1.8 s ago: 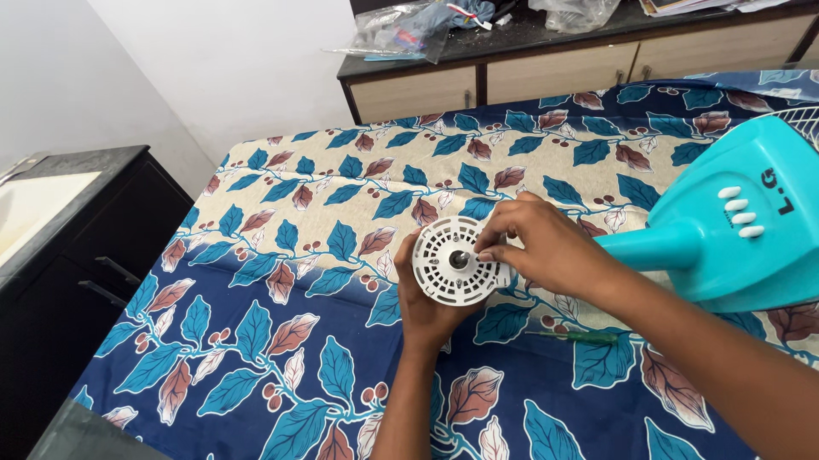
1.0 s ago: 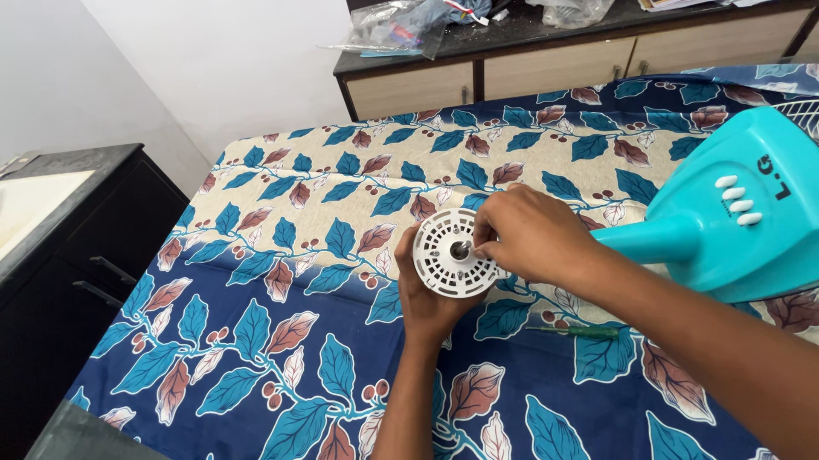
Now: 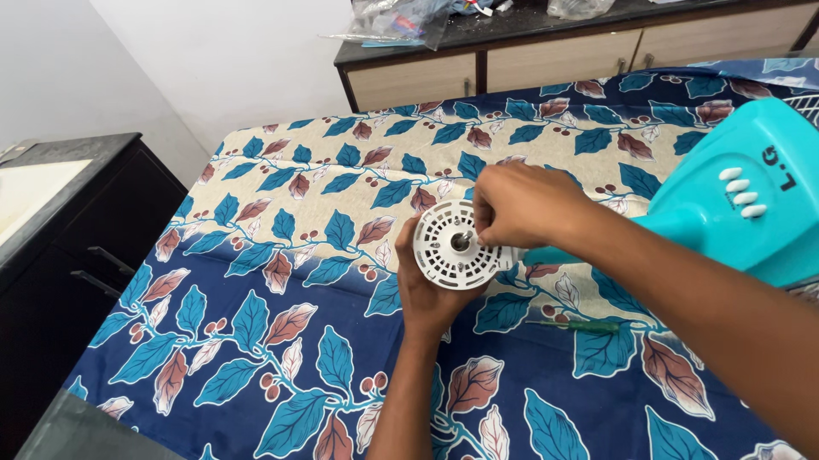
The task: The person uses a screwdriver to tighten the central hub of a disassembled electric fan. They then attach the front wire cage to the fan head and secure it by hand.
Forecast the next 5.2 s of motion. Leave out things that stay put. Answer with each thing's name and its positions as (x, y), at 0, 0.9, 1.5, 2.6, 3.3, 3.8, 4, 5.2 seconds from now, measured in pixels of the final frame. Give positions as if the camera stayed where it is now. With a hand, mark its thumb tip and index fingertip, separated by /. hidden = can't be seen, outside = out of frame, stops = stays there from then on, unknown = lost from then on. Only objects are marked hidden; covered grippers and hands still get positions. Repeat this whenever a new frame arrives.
teal table fan with white motor head: (668, 226) (665, 236) (705, 229) (696, 222) (696, 223) (693, 219) (694, 220) (709, 214)
green-handled screwdriver: (580, 326) (586, 327) (529, 233) (516, 229) (508, 234) (500, 233) (499, 235) (519, 217)
right hand: (491, 242)/(491, 231) (585, 340)/(596, 321) (544, 245)/(538, 226) (539, 244)/(525, 221) (535, 244)/(521, 224) (542, 239)/(517, 224) (533, 239)/(510, 222) (514, 236)/(549, 208)

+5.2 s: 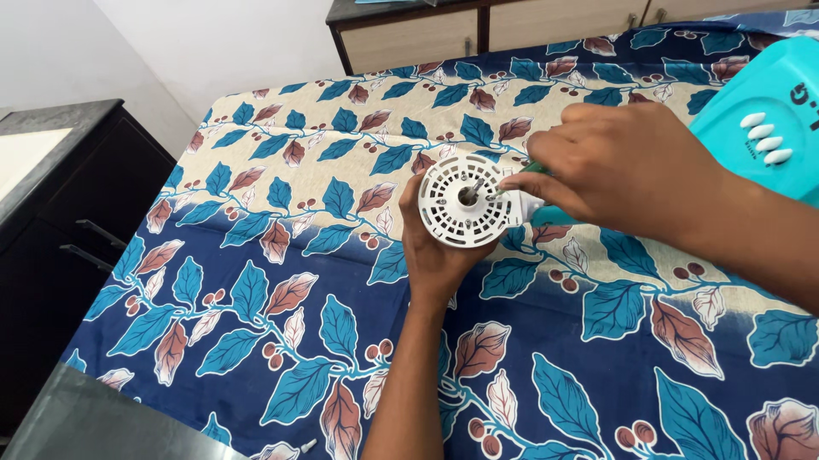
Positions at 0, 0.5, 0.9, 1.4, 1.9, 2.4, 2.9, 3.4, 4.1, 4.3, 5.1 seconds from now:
teal table fan with white motor head: (736, 164) (736, 173) (736, 173) (737, 176) (730, 177) (729, 164) (723, 151) (728, 138) (725, 147) (721, 142) (691, 176)
green-handled screwdriver: (532, 169) (527, 178) (528, 175) (529, 179) (525, 183) (512, 178) (502, 189) (508, 187) (524, 174) (507, 183) (565, 153)
right hand: (525, 191)/(563, 161) (546, 181)/(541, 161) (548, 183)/(544, 165) (545, 186)/(544, 168) (543, 193)/(540, 172) (528, 195)/(527, 167) (551, 212)/(520, 183) (531, 190)/(525, 174) (524, 191)/(520, 158) (514, 193)/(526, 172) (532, 167)/(533, 160)

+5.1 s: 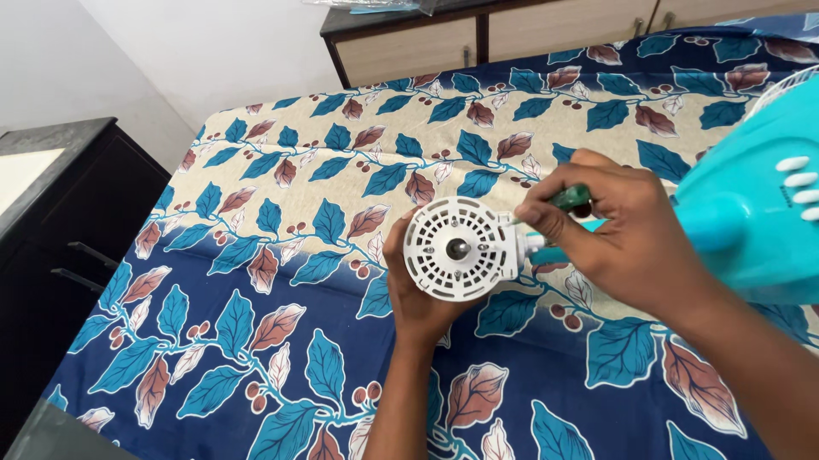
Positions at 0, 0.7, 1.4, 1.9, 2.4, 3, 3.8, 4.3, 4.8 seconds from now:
teal table fan with white motor head: (706, 225) (670, 216) (667, 216) (655, 218) (644, 216) stops
green-handled screwdriver: (561, 203) (513, 261) (540, 234) (520, 250) (524, 249) (526, 244) (522, 247) (521, 246) (523, 260)
right hand: (523, 219)/(525, 209) (491, 266)/(501, 247) (512, 246)/(508, 221) (498, 265)/(503, 246) (506, 270)/(509, 249) (507, 266)/(505, 248) (506, 266)/(510, 244) (499, 260)/(500, 241) (516, 280)/(490, 240)

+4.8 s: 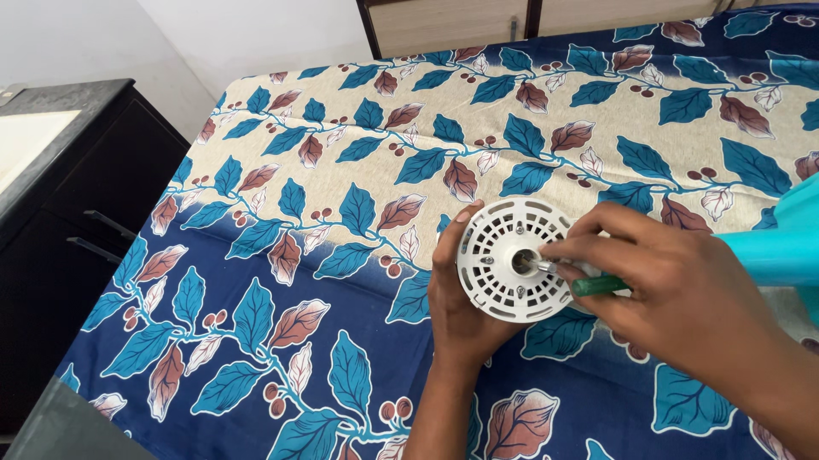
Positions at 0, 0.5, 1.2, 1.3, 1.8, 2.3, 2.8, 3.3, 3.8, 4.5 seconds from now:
teal table fan with white motor head: (770, 257) (764, 257) (632, 273) (634, 275) (641, 280) (635, 280) (698, 269) (683, 281) outside outside
green-handled screwdriver: (591, 285) (586, 285) (653, 222) (641, 224) (619, 232) (611, 239) (599, 245) (591, 258) (599, 261) (588, 271)
right hand: (580, 307)/(551, 258) (586, 303)/(574, 256) (622, 237)/(596, 205) (628, 236)/(613, 190) (626, 236)/(618, 184) (617, 251)/(619, 198) (633, 247)/(639, 219) (618, 254)/(620, 224) (632, 259)/(634, 239) (611, 281)/(610, 249)

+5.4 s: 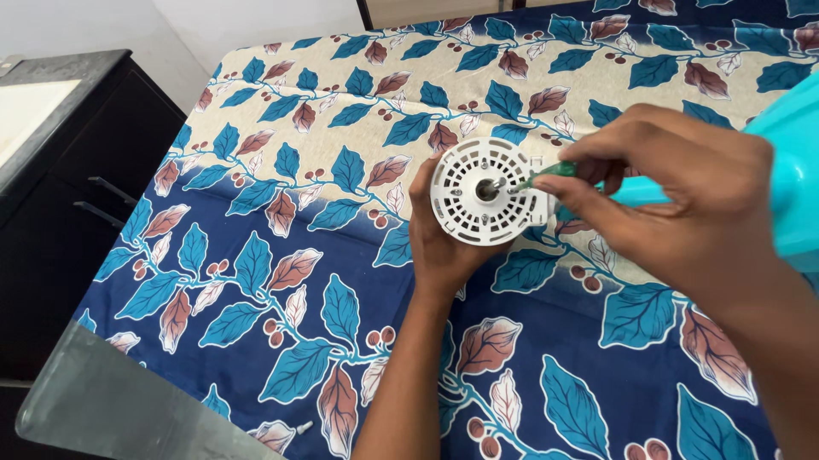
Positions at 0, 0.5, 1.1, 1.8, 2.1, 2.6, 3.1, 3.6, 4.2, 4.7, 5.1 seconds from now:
teal table fan with white motor head: (646, 192) (775, 198) (748, 196) (776, 194) (772, 192) (766, 190) (763, 189) (768, 195) (734, 226) (722, 230) (707, 230)
green-handled screwdriver: (548, 174) (560, 185) (523, 187) (552, 161) (548, 163) (545, 167) (544, 168) (543, 161) (523, 184) (521, 190) (519, 194)
right hand: (545, 186)/(568, 156) (555, 157)/(585, 151) (540, 187)/(540, 162) (578, 157)/(573, 124) (569, 158)/(558, 126) (571, 164)/(550, 136) (569, 166)/(548, 136) (535, 177)/(537, 149) (567, 172)/(528, 152) (550, 184)/(542, 145) (549, 180)/(573, 169)

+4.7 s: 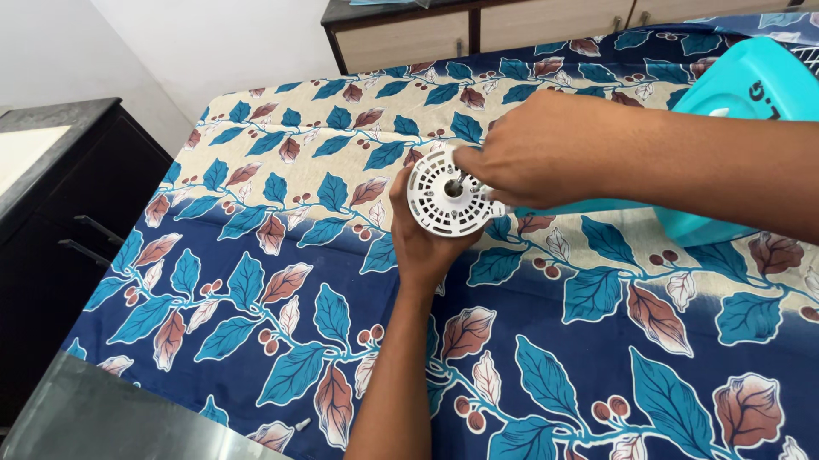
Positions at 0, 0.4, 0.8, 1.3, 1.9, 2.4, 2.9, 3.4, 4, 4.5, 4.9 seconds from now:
teal table fan with white motor head: (633, 204) (623, 206) (678, 232) (632, 202) (632, 204) (682, 122) (622, 207) (665, 219) (628, 201) (667, 219) (667, 220)
green-handled screwdriver: (480, 184) (479, 189) (481, 187) (482, 185) (485, 184) (485, 181) (484, 179) (494, 175) (505, 171) (491, 176) (480, 180)
right hand: (502, 179)/(494, 150) (502, 176)/(519, 166) (520, 200)/(496, 170) (527, 175)/(512, 171) (536, 170)/(509, 163) (529, 189)/(527, 176) (496, 179)/(503, 155) (508, 178)/(493, 172) (495, 185)/(506, 171) (519, 174)/(498, 167) (511, 182)/(511, 169)

